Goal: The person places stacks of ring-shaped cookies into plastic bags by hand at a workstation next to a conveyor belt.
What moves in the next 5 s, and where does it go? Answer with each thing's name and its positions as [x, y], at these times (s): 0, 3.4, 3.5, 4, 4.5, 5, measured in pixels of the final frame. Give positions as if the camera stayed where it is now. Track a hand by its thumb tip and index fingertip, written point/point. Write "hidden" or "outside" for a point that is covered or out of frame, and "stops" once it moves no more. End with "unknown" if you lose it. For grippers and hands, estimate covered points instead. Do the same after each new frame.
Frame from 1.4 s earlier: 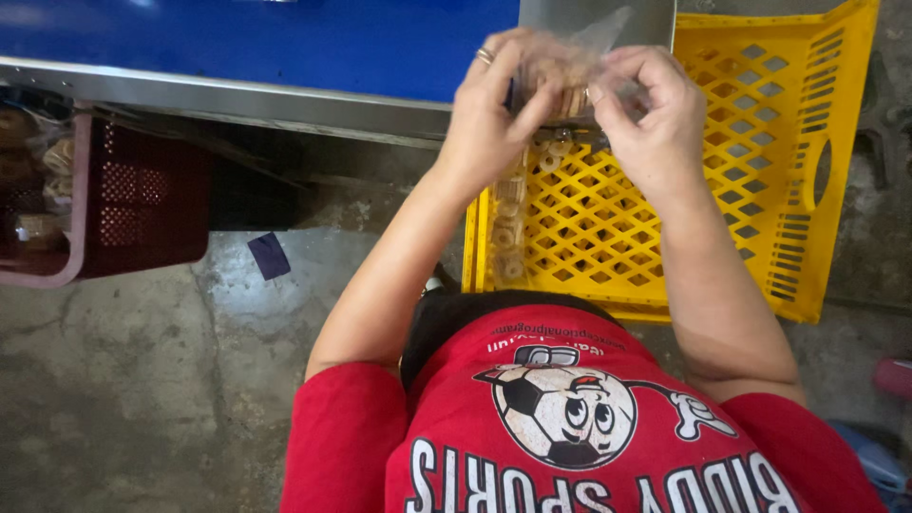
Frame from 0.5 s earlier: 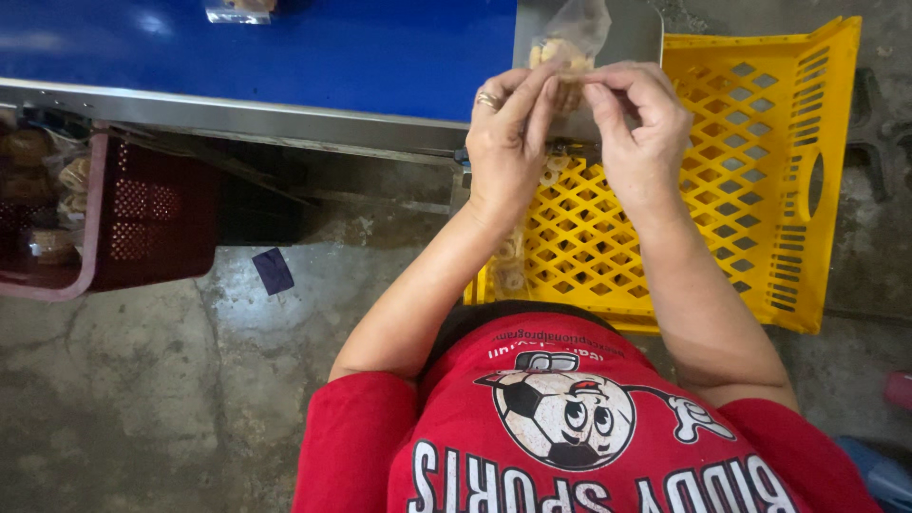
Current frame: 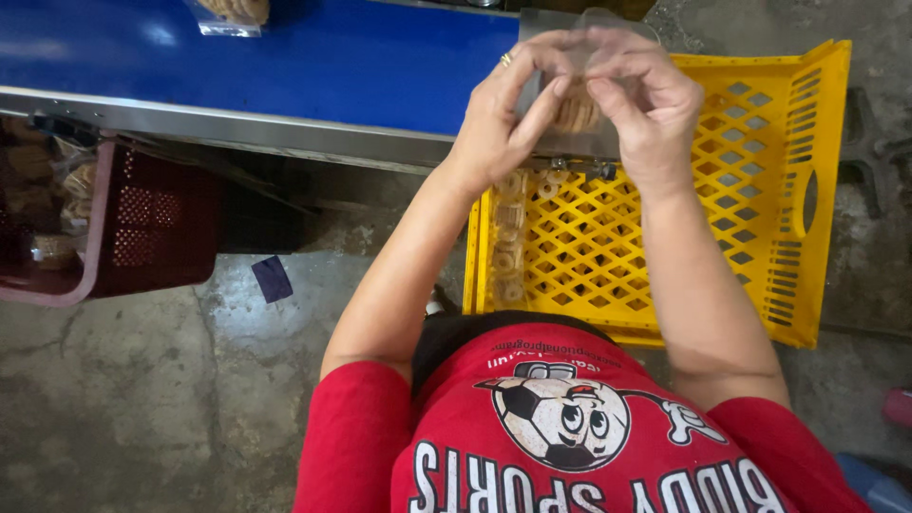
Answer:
left hand: [564, 82]/[562, 71] [483, 54]/[463, 17] [466, 66]/[440, 17] [448, 110]/[435, 54] [516, 147]/[526, 113] [570, 256]/[554, 177]
right hand: [594, 90]/[601, 80] [554, 174]/[591, 142] [550, 173]/[585, 151] [553, 159]/[566, 149] [634, 91]/[616, 92] [643, 200]/[672, 220]

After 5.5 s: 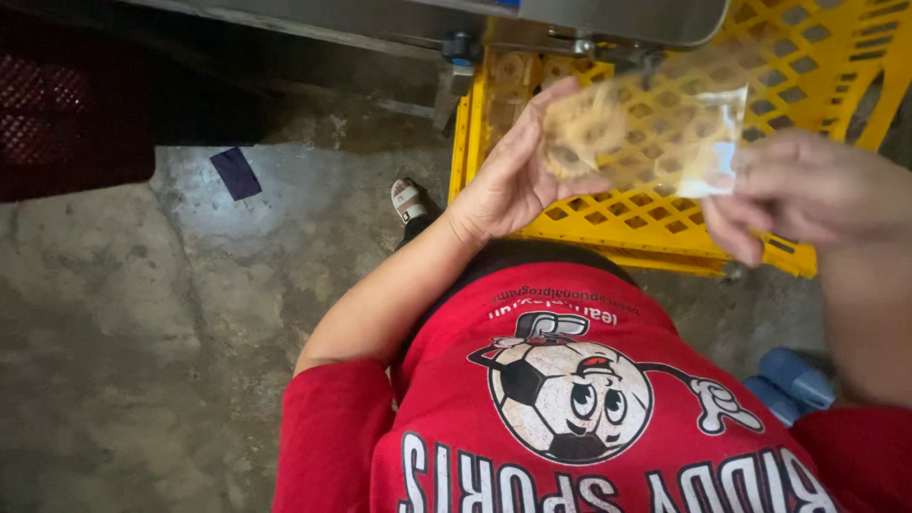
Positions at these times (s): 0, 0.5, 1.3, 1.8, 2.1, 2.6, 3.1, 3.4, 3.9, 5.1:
clear plastic bag of ring cookies: [627, 135] [611, 148] [625, 133] [636, 132] [634, 139] [646, 141] [645, 144] [633, 158] [618, 123] [606, 129]
left hand: [530, 124]/[571, 78] [517, 102]/[573, 89] [577, 167]/[578, 60] [586, 189]/[577, 55] [568, 151]/[583, 62] [561, 114]/[599, 72] [562, 103]/[601, 90] [590, 237]/[603, 94] [610, 196]/[564, 93] [578, 139]/[568, 88]
right hand: [749, 173]/[778, 215] [745, 145]/[720, 123] [721, 185]/[663, 133] [727, 200]/[676, 161] [728, 194]/[660, 159] [739, 208]/[663, 190] [725, 211]/[653, 198] [738, 205]/[658, 139] [856, 110]/[803, 46] [787, 140]/[649, 101]

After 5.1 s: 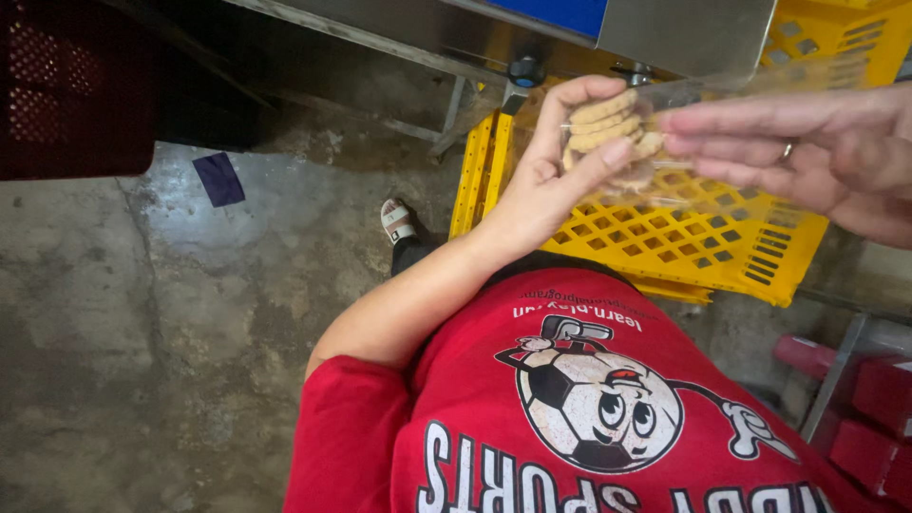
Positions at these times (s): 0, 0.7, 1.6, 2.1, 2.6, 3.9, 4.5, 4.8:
clear plastic bag of ring cookies: [648, 140] [657, 138] [670, 139] [683, 158] [700, 156] [689, 170] [692, 154] [701, 171]
left hand: [617, 147]/[611, 100] [582, 98]/[612, 82] [585, 74]/[647, 88] [607, 88]/[667, 113] [610, 118]/[664, 98] [655, 144]/[684, 113] [659, 174]/[645, 92] [657, 174]/[675, 112]
right hand: [839, 155]/[685, 121] [768, 119]/[673, 116] [762, 197]/[705, 210] [766, 210]/[665, 188] [797, 212]/[721, 157] [763, 238]/[688, 192] [787, 176]/[748, 113] [751, 192]/[694, 134]

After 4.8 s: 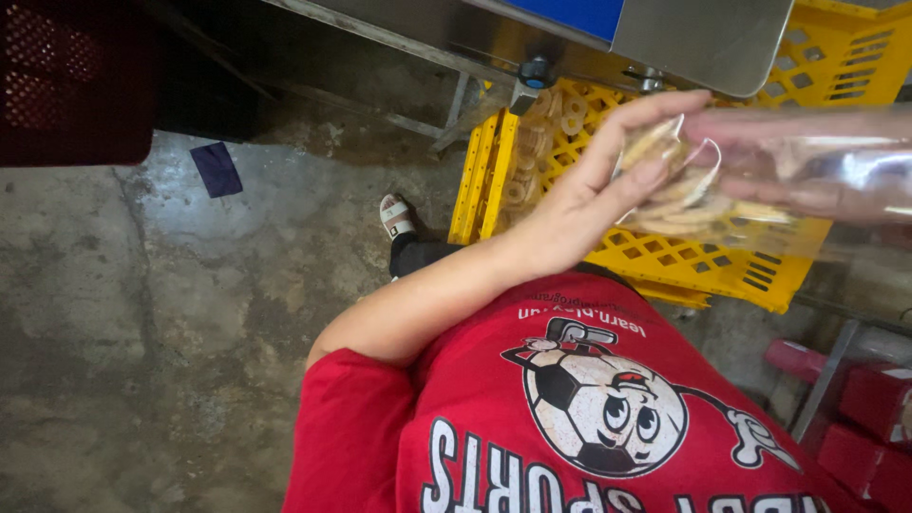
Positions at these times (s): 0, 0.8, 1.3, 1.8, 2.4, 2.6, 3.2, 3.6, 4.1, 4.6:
clear plastic bag of ring cookies: [705, 174] [703, 165] [705, 171] [702, 177] [691, 162] [691, 157] [584, 134] [475, 160] [444, 186] [486, 171]
left hand: [665, 176]/[684, 114] [673, 168]/[682, 110] [655, 164]/[680, 106] [651, 249]/[669, 117] [628, 146]/[653, 66] [612, 123]/[668, 86] [526, 71]/[579, 68] [404, 106]/[476, 104] [377, 133]/[443, 132] [404, 138]/[475, 137]
right hand: [752, 195]/[697, 137] [779, 195]/[722, 145] [813, 224]/[757, 203] [801, 266]/[736, 226] [809, 234]/[742, 199] [793, 215]/[727, 156] [776, 216]/[725, 174] [603, 162]/[606, 131] [559, 114]/[559, 83] [567, 125]/[575, 103]

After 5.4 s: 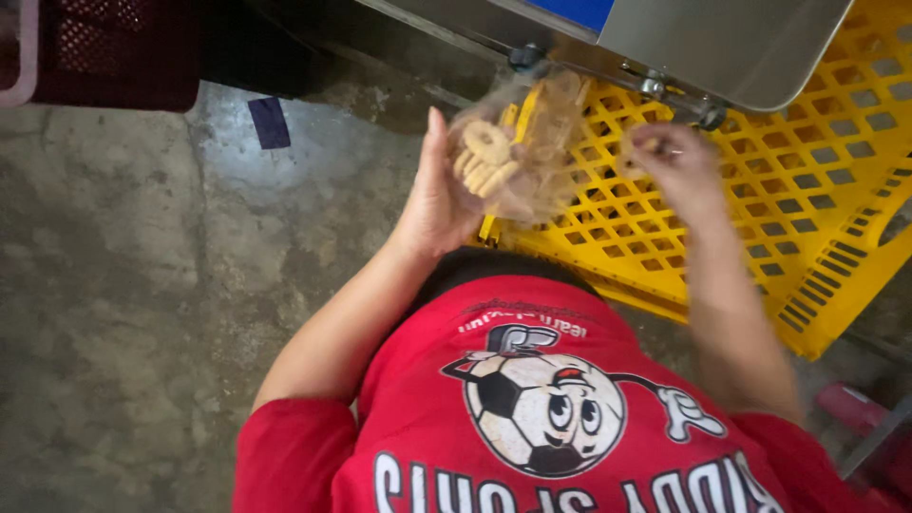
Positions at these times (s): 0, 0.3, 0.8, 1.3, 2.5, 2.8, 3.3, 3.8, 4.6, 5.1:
clear plastic bag of ring cookies: [506, 154] [546, 149] [576, 161] [595, 174] [607, 178] [614, 166] [616, 181] [609, 177] [504, 143] [526, 142]
ring-shaped cookie: [633, 151] [668, 137] [662, 162] [619, 195] [574, 196] [582, 186] [601, 176] hidden hidden hidden
ring-shaped cookie: hidden hidden hidden hidden hidden hidden hidden hidden [580, 168] [645, 156]
left hand: [428, 117]/[494, 122] [477, 104]/[537, 111] [509, 108]/[567, 120] [526, 112]/[597, 130] [569, 137]/[611, 146] [552, 117]/[606, 131] [562, 123]/[630, 136] [569, 132]/[620, 117] [439, 93]/[511, 95] [466, 89]/[532, 111]
right hand: [634, 151]/[636, 132] [682, 168]/[691, 146] [684, 179]/[689, 143] [662, 205]/[648, 187] [738, 247]/[692, 202] [716, 281]/[668, 204] [673, 246]/[629, 198] [671, 258]/[627, 186] [573, 173]/[582, 151] [671, 177]/[677, 156]

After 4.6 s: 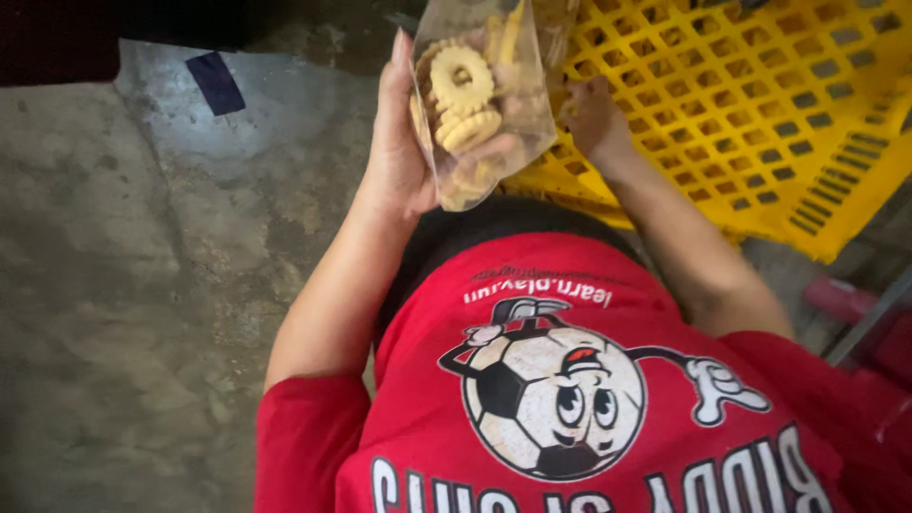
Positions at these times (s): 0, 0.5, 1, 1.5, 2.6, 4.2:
clear plastic bag of ring cookies: [475, 100] [500, 95] [559, 97] [548, 90] [573, 53] [628, 8]
ring-shaped cookie: [570, 111] [648, 94] [564, 168] [540, 150] [578, 101] [574, 69]
left hand: [386, 48]/[476, 38] [418, 39]/[503, 55] [470, 32]/[555, 59] outside/[562, 40] outside outside
right hand: [563, 118]/[571, 91] [677, 117]/[683, 90] [625, 179]/[592, 163] [823, 183]/[755, 94] [694, 160]/[628, 50] outside

